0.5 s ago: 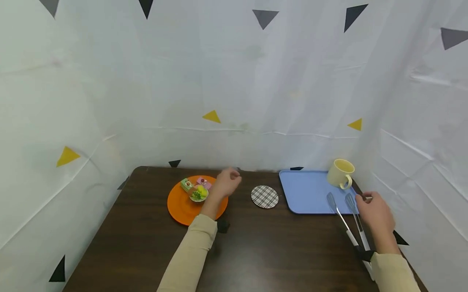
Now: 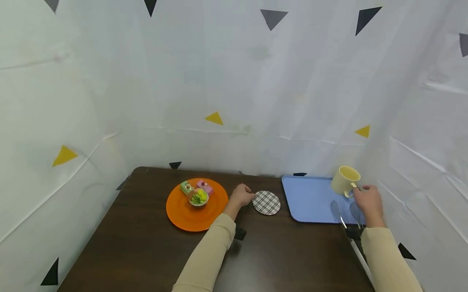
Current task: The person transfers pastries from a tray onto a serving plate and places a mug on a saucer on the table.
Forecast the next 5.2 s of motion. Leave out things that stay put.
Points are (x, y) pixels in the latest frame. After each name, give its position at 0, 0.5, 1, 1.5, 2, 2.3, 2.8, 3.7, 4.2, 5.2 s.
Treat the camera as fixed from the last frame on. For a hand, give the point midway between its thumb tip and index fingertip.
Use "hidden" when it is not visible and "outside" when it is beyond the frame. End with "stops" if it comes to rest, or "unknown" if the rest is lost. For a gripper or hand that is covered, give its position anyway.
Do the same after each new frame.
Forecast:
yellow mug: (345, 181) (345, 181) (345, 181) (342, 179) (341, 180) (341, 178) (333, 176) (294, 184) (273, 192) (269, 194)
right hand: (359, 187) (353, 187) (349, 190) (344, 183) (344, 180) (345, 180) (339, 178) (307, 190) (286, 197) (276, 199)

